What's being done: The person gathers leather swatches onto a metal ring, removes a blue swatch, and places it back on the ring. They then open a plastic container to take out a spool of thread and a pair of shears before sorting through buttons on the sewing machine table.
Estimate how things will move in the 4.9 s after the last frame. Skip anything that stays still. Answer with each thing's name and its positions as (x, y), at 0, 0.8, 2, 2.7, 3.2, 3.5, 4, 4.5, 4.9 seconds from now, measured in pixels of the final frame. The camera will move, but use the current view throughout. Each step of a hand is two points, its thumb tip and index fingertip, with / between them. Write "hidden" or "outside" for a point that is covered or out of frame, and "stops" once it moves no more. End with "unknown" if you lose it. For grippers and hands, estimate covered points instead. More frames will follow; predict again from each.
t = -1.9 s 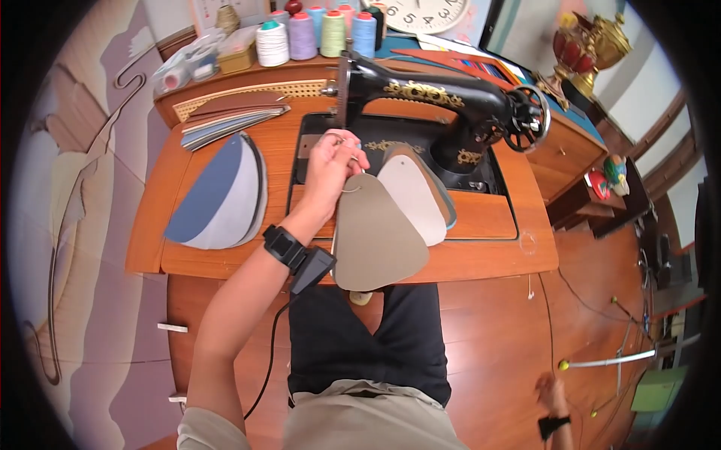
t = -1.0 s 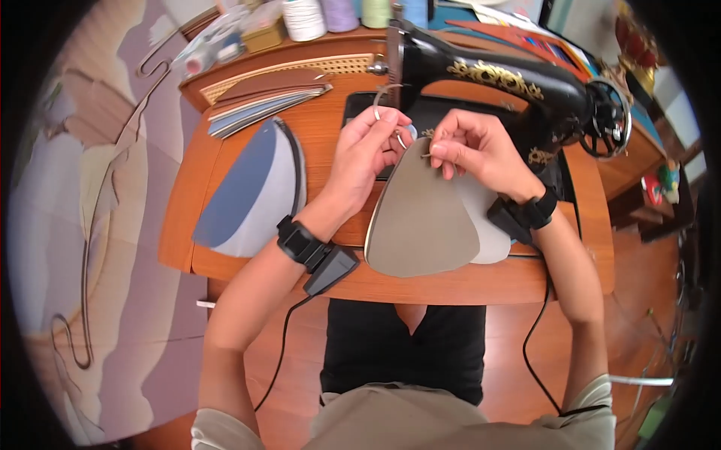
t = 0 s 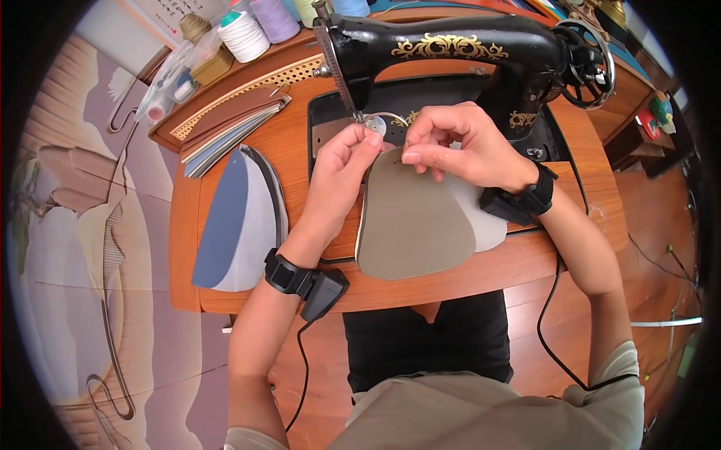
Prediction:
metal binder ring: (385, 127) (349, 154) (370, 129) (326, 108) (312, 110) (314, 109) (313, 107) (318, 105) (319, 104)
olive taupe leather swatch: (411, 222) (407, 217) (405, 207) (387, 190) (370, 180) (371, 182) (368, 180) (346, 197) (329, 130)
light gray leather swatch: (484, 223) (484, 223) (484, 223) (484, 223) (454, 202) (455, 200) (454, 191) (402, 238) (359, 204)
left hand: (375, 132)/(386, 146) (394, 151)/(396, 142) (392, 152)/(393, 128) (359, 132)/(357, 116) (343, 126)/(341, 113) (348, 127)/(344, 112) (342, 127)/(339, 110) (351, 128)/(347, 109) (348, 128)/(346, 111)
right hand: (408, 156)/(413, 154) (414, 133)/(416, 136) (409, 148)/(409, 150) (442, 110)/(428, 117) (441, 143)/(448, 119) (455, 146)/(456, 125) (474, 114)/(479, 102) (407, 136)/(416, 120) (379, 118)/(376, 112)

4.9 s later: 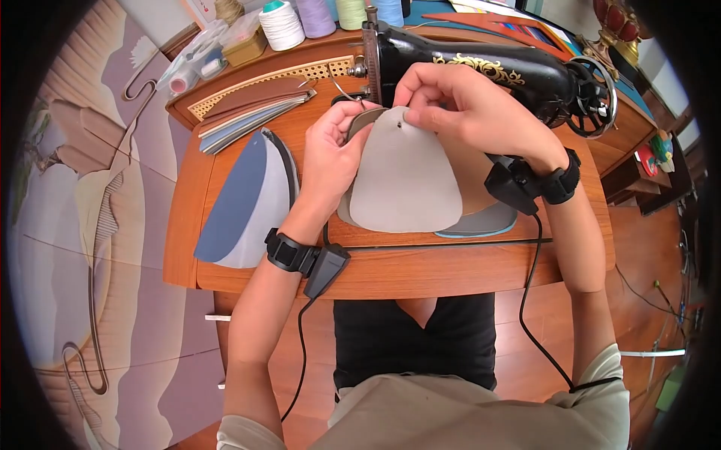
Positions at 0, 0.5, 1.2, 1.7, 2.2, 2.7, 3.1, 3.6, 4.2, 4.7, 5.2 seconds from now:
olive taupe leather swatch: (359, 124) (363, 127) (365, 125) (364, 129) (347, 200) (346, 201) hidden hidden hidden hidden hidden
light gray leather swatch: (404, 178) (406, 185) (405, 188) (407, 189) (409, 185) (411, 181) (410, 181) (404, 180) (388, 177) (383, 174) (376, 174)
left hand: (377, 125)/(377, 109) (379, 127)/(382, 111) (382, 129)/(384, 114) (381, 130)/(385, 112) (379, 124)/(382, 99) (391, 132)/(384, 98) (390, 132)/(386, 101) (393, 134)/(390, 108) (381, 125)/(381, 108) (375, 122)/(376, 110) (372, 122)/(373, 108)
right hand: (411, 119)/(408, 113) (408, 122)/(405, 109) (405, 137)/(405, 131) (399, 148)/(400, 142) (402, 125)/(402, 126) (405, 125)/(404, 121) (397, 126)/(401, 124) (395, 121)/(404, 123) (431, 124)/(432, 121) (443, 143)/(435, 120) (472, 138)/(468, 133)

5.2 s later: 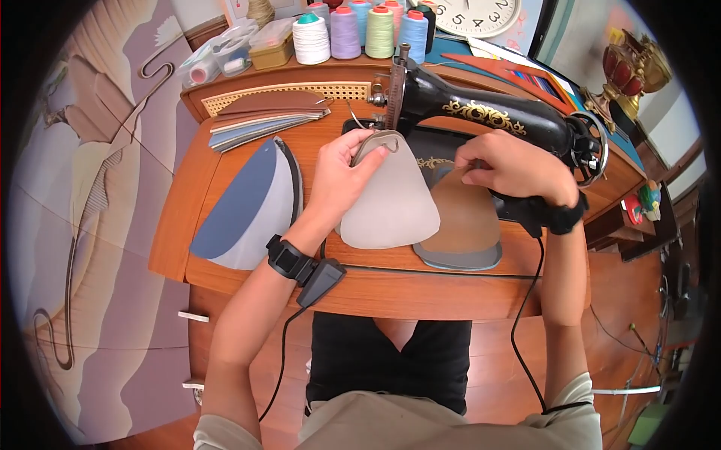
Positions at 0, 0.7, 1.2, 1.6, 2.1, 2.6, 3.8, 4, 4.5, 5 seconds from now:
light gray leather swatch: (389, 199) (350, 231) (349, 233) (348, 233) (348, 233) (345, 232) (377, 240) stops
brown leather swatch: (462, 214) (403, 227) (403, 220) (404, 218) (405, 214) (397, 215) (401, 204) (401, 204) (392, 195) (392, 197)
gray leather swatch: (464, 259) (464, 259) (464, 259) (464, 259) (464, 259) (464, 259) (464, 259) (464, 259) (457, 227) (457, 230)
right hand: (472, 178)/(469, 173) (415, 179)/(413, 171) (417, 165)/(410, 160) (419, 161)/(410, 158) (421, 160)/(412, 157) (419, 158)/(420, 146) (411, 146)/(411, 151) (415, 145)/(413, 147) (453, 188)/(442, 167) (466, 192)/(460, 179)

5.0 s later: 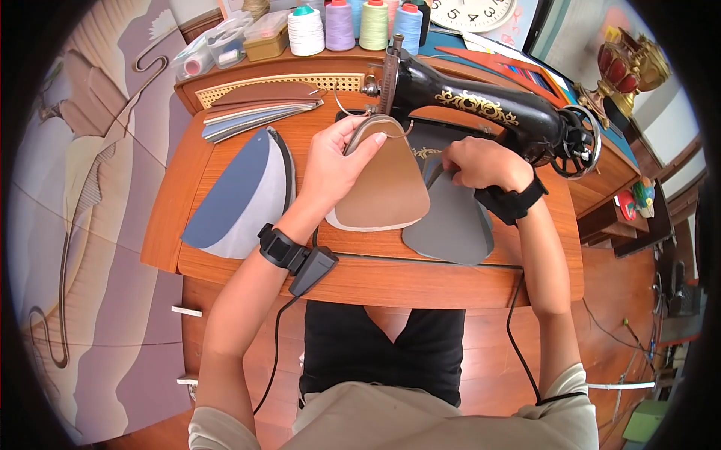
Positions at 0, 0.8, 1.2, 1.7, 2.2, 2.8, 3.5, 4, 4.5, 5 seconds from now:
metal binder ring: (366, 114) (366, 118) (367, 118) (368, 118) (371, 116) (374, 113) (348, 113) (354, 115) stops
light gray leather swatch: (366, 228) (348, 230) (360, 232) hidden hidden hidden hidden hidden hidden hidden
brown leather swatch: (384, 183) (370, 192) (357, 219) (344, 212) (340, 215) hidden hidden hidden hidden hidden
gray leather swatch: (449, 219) (431, 215) (403, 183) (398, 195) (391, 196) (400, 195) (379, 185) (372, 186) stops
left hand: (382, 137)/(384, 126) (385, 141)/(387, 128) (385, 145)/(389, 129) (387, 145)/(391, 131) (382, 142)/(388, 127) (387, 147)/(387, 121) (371, 130)/(371, 118) (366, 128)/(365, 115) stops
right hand: (458, 182)/(452, 169) (457, 149)/(440, 128) (429, 132)/(418, 116) (420, 144)/(415, 127) (401, 157)/(403, 153) (407, 146)/(412, 150) (447, 197)/(450, 183) (438, 201)/(444, 178) (441, 198)/(452, 185) (439, 199)/(450, 183)

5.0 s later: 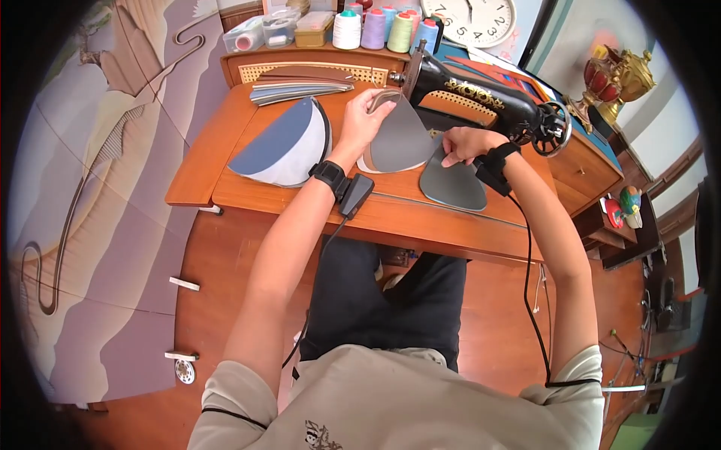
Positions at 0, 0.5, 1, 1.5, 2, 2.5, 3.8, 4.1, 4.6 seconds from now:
gray leather swatch: (399, 138) (401, 139) (405, 138) (389, 150) hidden hidden hidden hidden hidden
dark green leather swatch: (452, 182) (452, 178) (455, 171) (441, 117) (429, 117) (419, 128) (422, 129) (421, 127) (417, 133)
left hand: (394, 103)/(393, 94) (396, 106)/(394, 97) (397, 108)/(394, 96) (403, 113)/(404, 100) stops
right hand: (444, 166)/(452, 156) (454, 150)/(454, 136) (458, 141)/(454, 134) (439, 103)/(433, 96) (434, 102)/(429, 95) (429, 109)/(428, 101) (422, 113)/(421, 110) (433, 111)/(431, 107) (625, 234)/(660, 226)

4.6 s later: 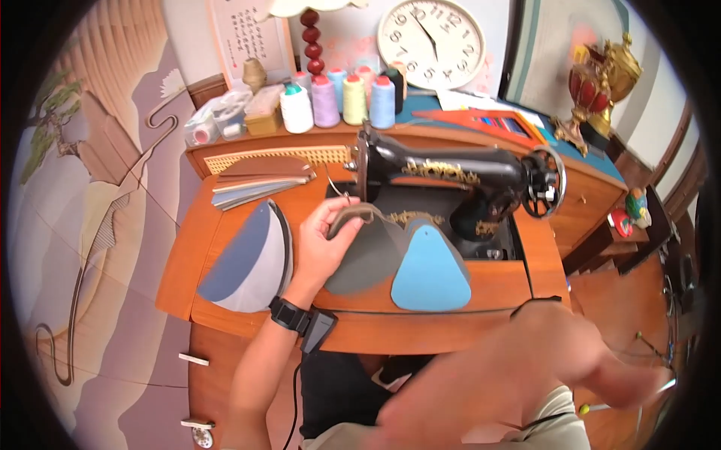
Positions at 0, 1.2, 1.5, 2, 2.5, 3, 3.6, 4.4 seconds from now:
right hand: (616, 370)/(648, 403) (610, 439)/(606, 434) (587, 449)/(600, 426) unknown

